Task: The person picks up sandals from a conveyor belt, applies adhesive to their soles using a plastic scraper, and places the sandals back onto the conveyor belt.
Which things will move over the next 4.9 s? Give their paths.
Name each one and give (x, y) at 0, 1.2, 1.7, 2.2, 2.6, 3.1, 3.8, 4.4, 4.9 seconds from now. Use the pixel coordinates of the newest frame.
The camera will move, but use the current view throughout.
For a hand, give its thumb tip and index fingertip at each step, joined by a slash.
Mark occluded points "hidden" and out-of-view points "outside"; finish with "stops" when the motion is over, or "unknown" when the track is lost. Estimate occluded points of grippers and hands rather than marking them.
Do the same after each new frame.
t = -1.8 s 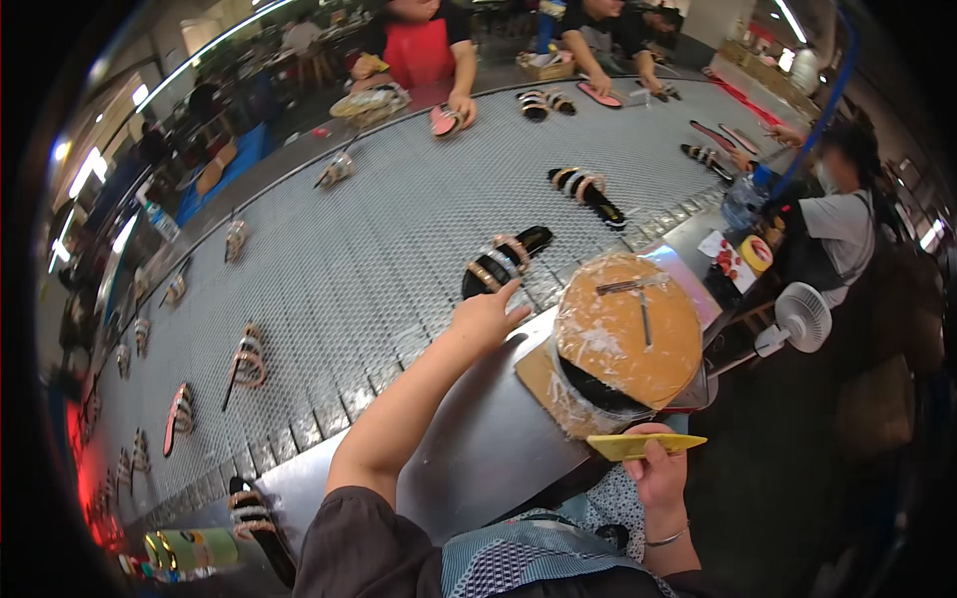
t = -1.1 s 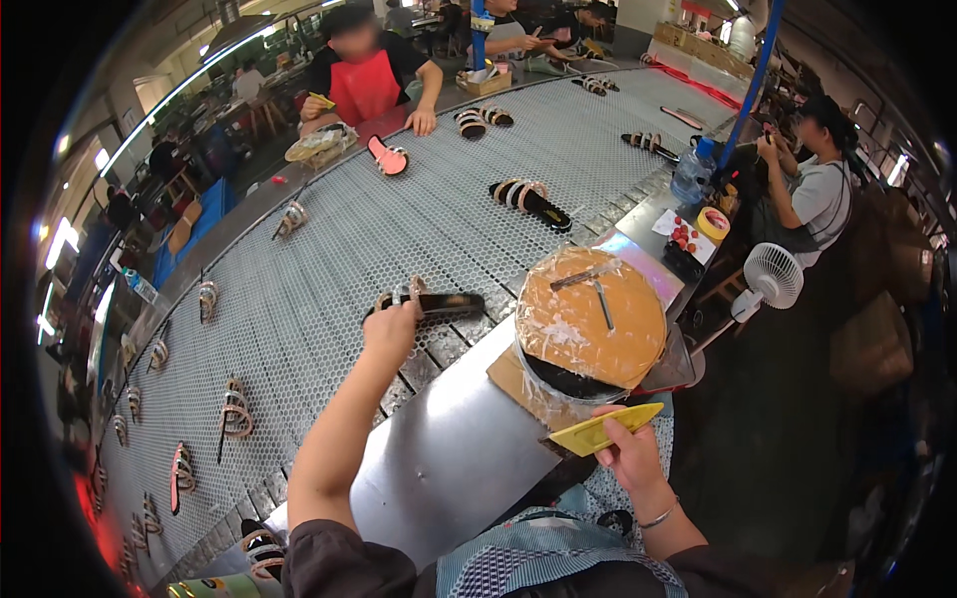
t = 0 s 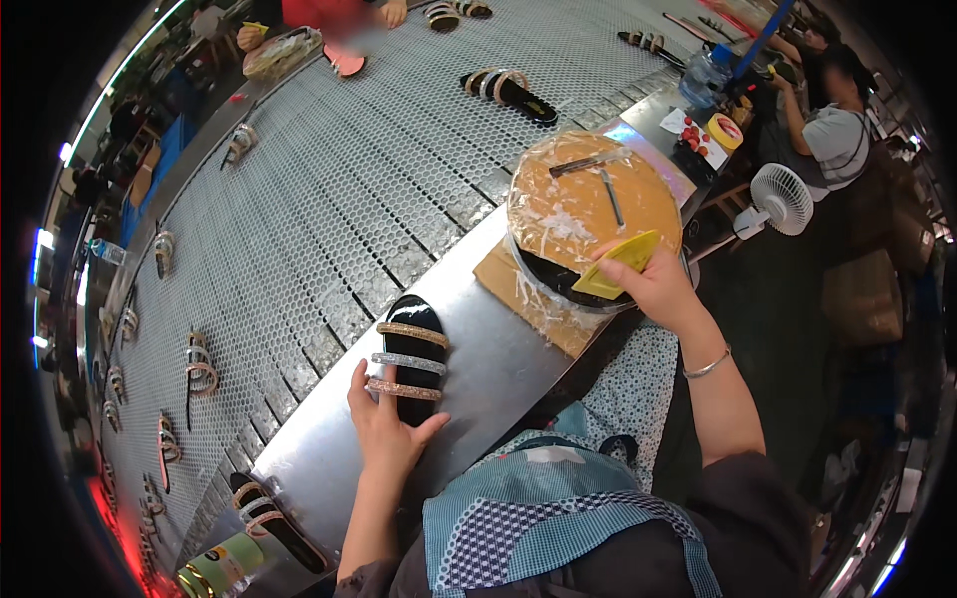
yellow plastic scraper brush: (616, 265) (604, 359) (587, 378) (578, 381) (600, 360) (630, 331) (565, 381) (577, 329) (630, 222)
black three-strap sandal with pink sole: (410, 363) (482, 394) (490, 376) (500, 334) (500, 325) (516, 306) (470, 223) (507, 217) (566, 257)
left hand: (441, 416)/(389, 371) (440, 341)/(516, 350) (456, 334)/(528, 356) (457, 305)/(520, 290) (449, 309)/(509, 305) (450, 306)/(510, 304) (406, 238)/(462, 220) (447, 234)/(511, 219) (468, 275)/(533, 262)
right hand: (604, 270)/(596, 260) (585, 378)/(578, 357) (574, 397)/(562, 379) (578, 395)/(565, 389) (607, 372)/(587, 365) (624, 346)/(611, 334) (568, 383)/(547, 377) (582, 347)/(570, 335) (641, 241)/(641, 219)

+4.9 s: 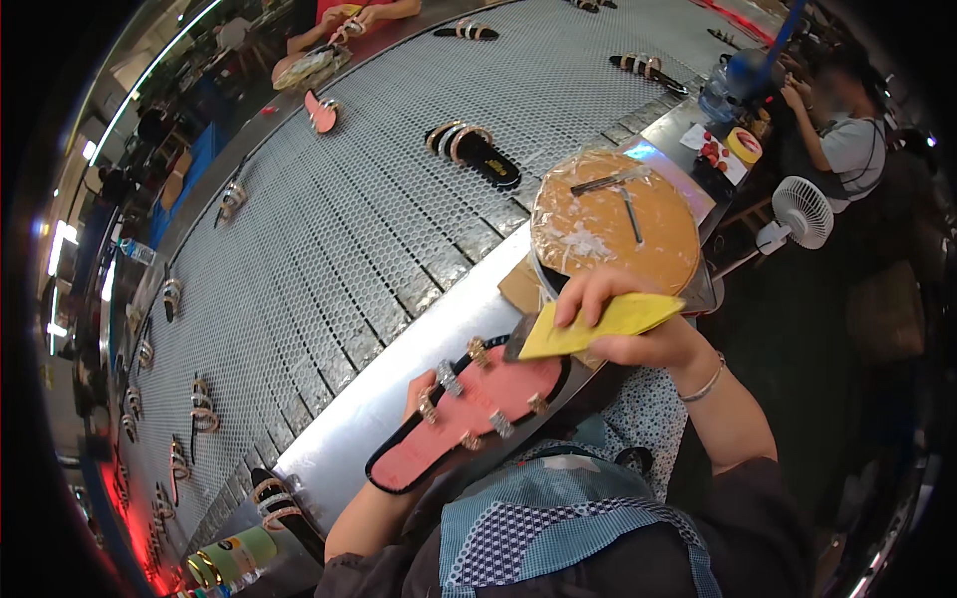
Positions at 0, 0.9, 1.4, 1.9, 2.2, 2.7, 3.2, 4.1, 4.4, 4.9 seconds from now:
yellow plastic scraper brush: (595, 324) (606, 356) (584, 354) (590, 359) (607, 361) (646, 354) (635, 291) (629, 340) (624, 364) (597, 379)
black three-strap sandal with pink sole: (470, 411) (261, 333) (245, 344) stops
black three-strap sandal with pink sole: (473, 154) (473, 154) (473, 154) (473, 154) (473, 154) (450, 181) (479, 326) (512, 373) stops
left hand: (423, 358)/(494, 345) (246, 332)/(254, 312) (249, 339)/(256, 322) (333, 320)/(342, 317) (451, 207)/(441, 192) (434, 202)/(407, 183) (468, 401)/(438, 342) (467, 339)/(520, 361) (475, 343)/(536, 368) (487, 336)/(547, 367)
right hand: (606, 349)/(610, 321) (592, 371)/(600, 361) (613, 342)/(574, 342) (606, 349)/(591, 341) (607, 364)/(603, 341) (653, 353)/(644, 338) (633, 294)/(629, 281) (617, 354)/(615, 337) (605, 380)/(605, 363) (589, 383)/(581, 373)

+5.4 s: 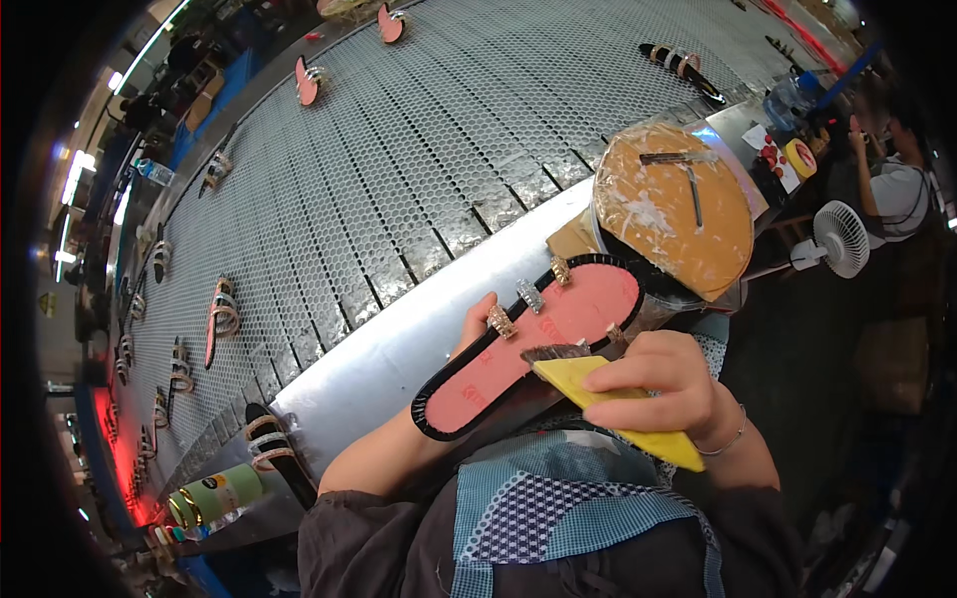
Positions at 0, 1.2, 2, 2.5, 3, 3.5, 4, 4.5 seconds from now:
yellow plastic scraper brush: (616, 404) (621, 374) (564, 372) (642, 359) (688, 262) (688, 291) (621, 298) (628, 294)
black three-strap sandal with pink sole: (526, 345) (464, 254) (493, 250) (505, 252) (571, 306) (486, 267) (324, 214) (326, 222)
left hand: (488, 289)/(565, 299) (419, 237)/(485, 220) (444, 240)/(516, 219) (448, 236)/(520, 233) (472, 284)/(529, 286) (441, 267)/(492, 256) (318, 222)/(341, 198) (332, 231)/(345, 217)
right hand: (607, 418)/(588, 411) (603, 385)/(602, 365) (575, 390)/(548, 390) (637, 378)/(625, 366) (692, 289)/(693, 263) (695, 304)/(692, 286) (650, 282)/(616, 281) (657, 278)/(625, 276)

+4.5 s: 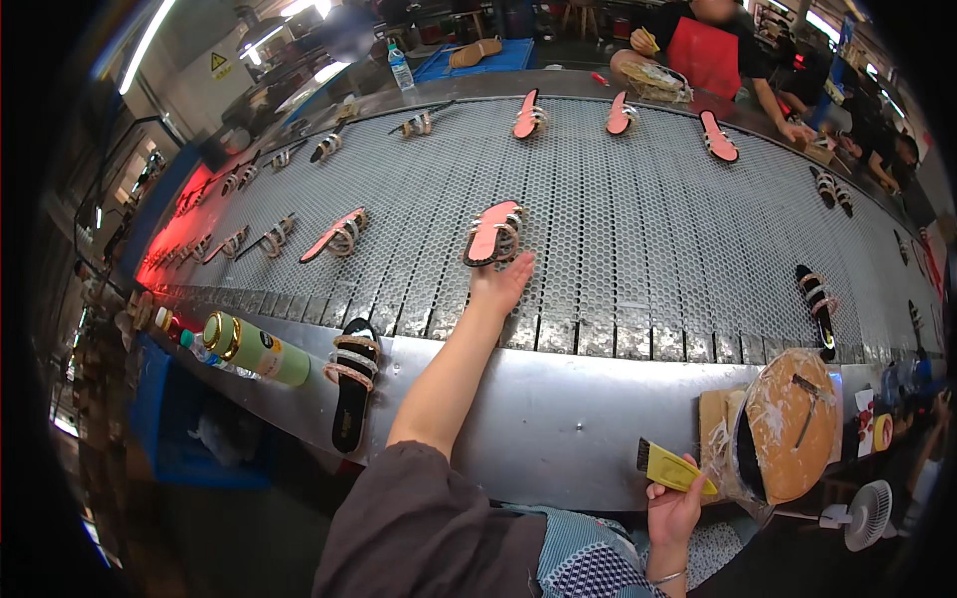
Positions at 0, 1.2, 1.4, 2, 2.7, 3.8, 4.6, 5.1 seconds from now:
yellow plastic scraper brush: (676, 471) (651, 468) (652, 464) (656, 465) (660, 462) (669, 460) (678, 461) (681, 458)
left hand: (489, 245)/(506, 241) (554, 351)/(549, 332) (554, 348)/(547, 332) (556, 347)/(548, 336) (551, 339)/(543, 332) (525, 304)/(523, 312) (623, 394)/(630, 387) (609, 397)/(592, 404)
right hand: (708, 474)/(685, 455) (669, 473)/(657, 451) (669, 471)/(658, 447) (673, 470)/(661, 447) (678, 469)/(665, 445) (685, 466)/(674, 442) (694, 467)/(681, 442) (695, 466)/(684, 443)

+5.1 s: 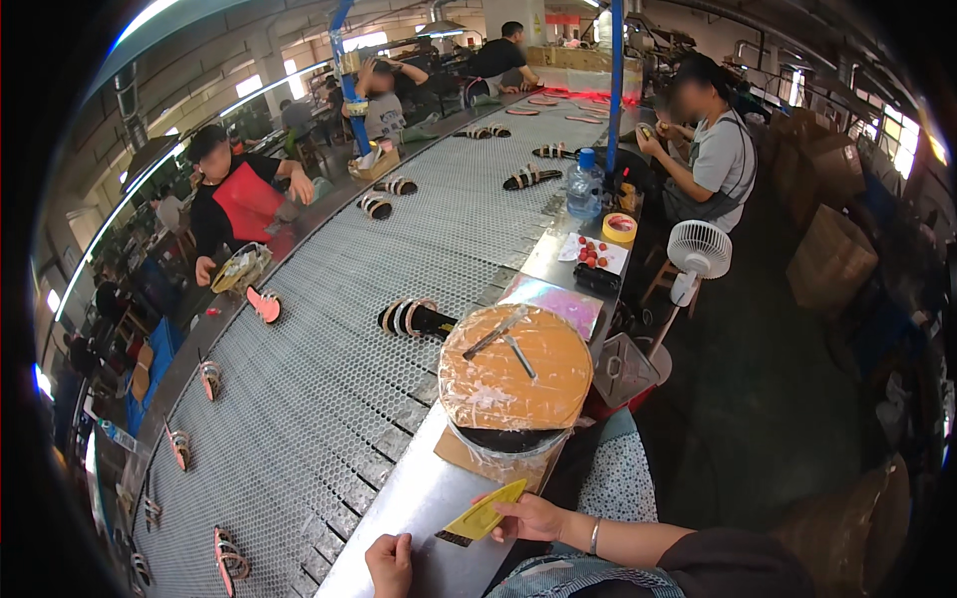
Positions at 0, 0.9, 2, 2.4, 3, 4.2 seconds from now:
yellow plastic scraper brush: (481, 513) (483, 508) (528, 523) (571, 460) (527, 431) (494, 529)
black three-strap sandal with pink sole: (420, 321) (420, 321) (384, 358) (351, 414) (353, 494) (384, 549)
left hand: (404, 536)/(404, 551) (401, 536)/(406, 532) (417, 365)/(401, 359) (355, 415)/(350, 410) (420, 544)/(374, 516) (398, 529)/(456, 528)
right hand: (495, 504)/(471, 502) (496, 504)/(472, 499) (530, 524)/(516, 509) (564, 463)/(557, 443) (523, 440)/(513, 431) (502, 532)/(476, 529)

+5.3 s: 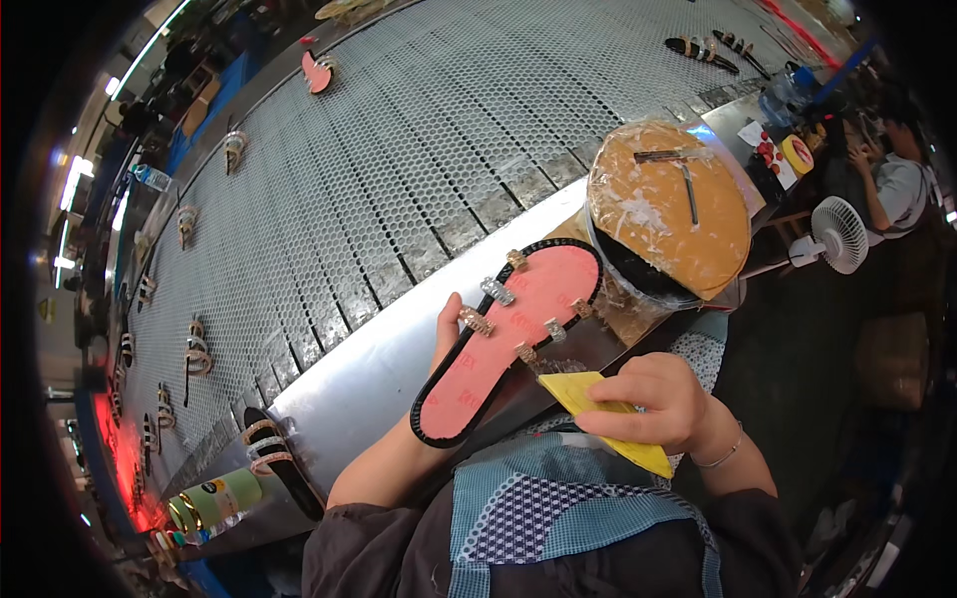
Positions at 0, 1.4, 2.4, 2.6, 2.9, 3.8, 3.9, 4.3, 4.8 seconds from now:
yellow plastic scraper brush: (604, 420) (535, 435) (516, 426) (621, 342) (650, 261) (645, 282) (639, 293) (588, 325) (577, 324)
black three-strap sandal with pink sole: (505, 341) (452, 257) (436, 253) (464, 280) (505, 341) (441, 312) (369, 281) (258, 278) (254, 278)
left hand: (452, 290)/(537, 298) (399, 244)/(465, 221) (389, 254)/(442, 224) (407, 255)/(468, 244) (448, 286)/(507, 290) (392, 289)/(438, 269) (329, 275)/(367, 248) (252, 280)/(258, 267) (264, 275)/(267, 270)
right hand: (608, 426)/(587, 418) (543, 434)/(516, 438) (523, 427)/(496, 419) (610, 367)/(608, 345) (647, 284)/(651, 260) (656, 302)/(654, 281) (647, 308)/(643, 289) (600, 313)/(575, 314) (591, 316)/(567, 310)

